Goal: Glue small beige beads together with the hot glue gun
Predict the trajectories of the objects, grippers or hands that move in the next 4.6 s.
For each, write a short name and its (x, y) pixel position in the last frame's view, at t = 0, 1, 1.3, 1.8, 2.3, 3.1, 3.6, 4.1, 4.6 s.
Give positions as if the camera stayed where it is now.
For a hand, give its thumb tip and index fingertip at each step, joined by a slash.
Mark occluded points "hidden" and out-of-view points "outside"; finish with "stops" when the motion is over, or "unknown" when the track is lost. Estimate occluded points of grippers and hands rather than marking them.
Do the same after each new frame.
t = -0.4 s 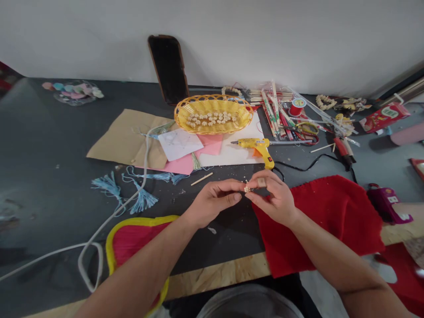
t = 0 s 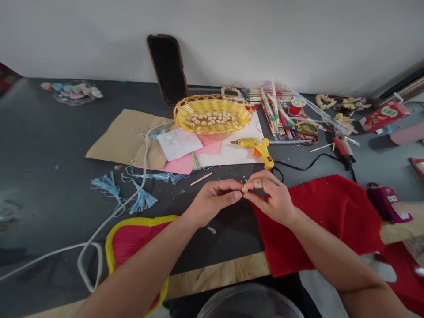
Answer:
right hand: (246, 194)/(244, 190) (246, 195)/(242, 192) (246, 193)/(243, 191) (252, 188)/(249, 185) (246, 194)/(241, 190) (246, 196)/(243, 188) (246, 195)/(241, 190) (248, 192)/(244, 189) (252, 188)/(249, 189)

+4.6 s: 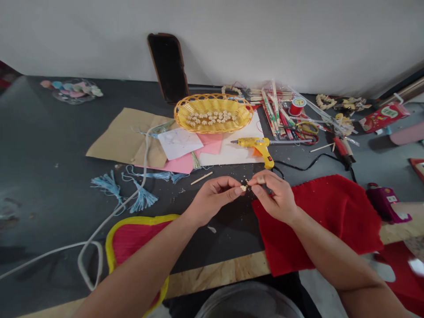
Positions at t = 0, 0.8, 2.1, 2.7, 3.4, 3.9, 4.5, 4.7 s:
left hand: (245, 189)/(242, 192) (246, 191)/(243, 194) (244, 193)/(244, 193) (244, 191)/(243, 195) (243, 188)/(243, 195) (244, 193)/(243, 182) (242, 190)/(240, 184) (244, 192)/(242, 185)

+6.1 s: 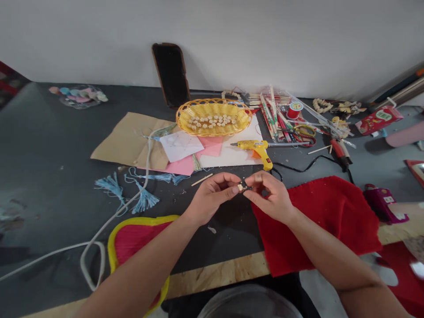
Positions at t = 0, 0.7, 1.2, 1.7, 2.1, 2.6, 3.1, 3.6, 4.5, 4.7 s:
small beige bead cluster: (240, 187) (245, 186) (255, 174) hidden hidden hidden hidden hidden hidden hidden
left hand: (241, 189)/(240, 182) (248, 200)/(243, 204) (235, 185)/(232, 190) (235, 187)/(234, 192) (235, 187)/(235, 192) (235, 187)/(233, 189) (235, 198)/(233, 199) (243, 201)/(245, 181) (226, 182)/(241, 167) (222, 179)/(240, 167)
right hand: (245, 193)/(246, 188) (246, 189)/(246, 184) (254, 177)/(255, 172) (235, 114)/(232, 115) (236, 116)/(231, 115) (254, 146)/(248, 146) (236, 206)/(235, 202) (250, 191)/(244, 189) (252, 194)/(251, 185) (252, 193)/(251, 190)

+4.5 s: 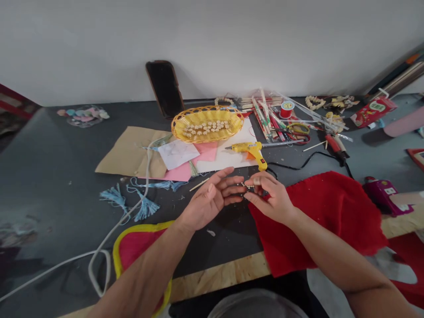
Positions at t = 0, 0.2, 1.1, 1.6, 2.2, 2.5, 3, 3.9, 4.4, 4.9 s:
left hand: (217, 185)/(234, 170) (213, 183)/(233, 170) (240, 200)/(232, 170) (223, 183)/(218, 165) (223, 183)/(220, 166) (222, 183)/(219, 166) (220, 182)/(219, 167) stops
right hand: (247, 195)/(245, 186) (247, 194)/(245, 191) (245, 200)/(248, 207) (251, 193)/(250, 194) (242, 194)/(245, 197) (240, 199)/(242, 202) (251, 191)/(253, 194) (249, 200)/(252, 202) (268, 200)/(267, 204) unknown

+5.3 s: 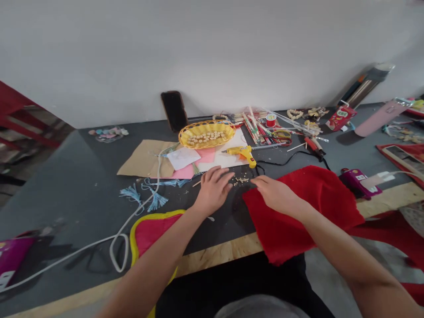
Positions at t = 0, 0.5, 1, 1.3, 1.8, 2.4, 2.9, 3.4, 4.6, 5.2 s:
pile of loose beige beads: (241, 180) (241, 180) (241, 180) (241, 180) (241, 180) (241, 180) (237, 189) (235, 186) stops
left hand: (229, 183)/(234, 175) (224, 184)/(233, 179) (223, 180)/(229, 173) (234, 185)/(236, 176) (211, 179)/(210, 182) (171, 194)/(171, 185) (236, 201)/(233, 190) (220, 188)/(232, 182) (219, 185)/(226, 183) (217, 184)/(225, 183)
right hand: (264, 188)/(252, 184) (252, 177)/(244, 173) (252, 175)/(245, 175) (252, 175)/(244, 176) (249, 179)/(243, 181) (246, 180)/(240, 179) (243, 191)/(244, 191) (251, 178)/(243, 180) (242, 173)/(233, 168) (245, 162)/(243, 158)

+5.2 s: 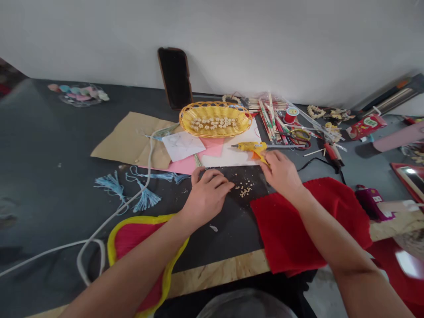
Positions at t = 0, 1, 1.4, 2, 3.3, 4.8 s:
yellow hot glue gun: (257, 150) (293, 157) (286, 163) (282, 164) (281, 163) (291, 161)
left hand: (225, 187)/(234, 186) (224, 180)/(229, 173) (227, 189)/(228, 189) (231, 182)/(237, 176) (247, 177)/(247, 182) (236, 179)/(240, 179)
right hand: (260, 163)/(258, 157) (292, 172)/(290, 163) (290, 175)/(286, 169) (285, 174)/(282, 172) (283, 174)/(280, 171) (288, 170)/(287, 166)

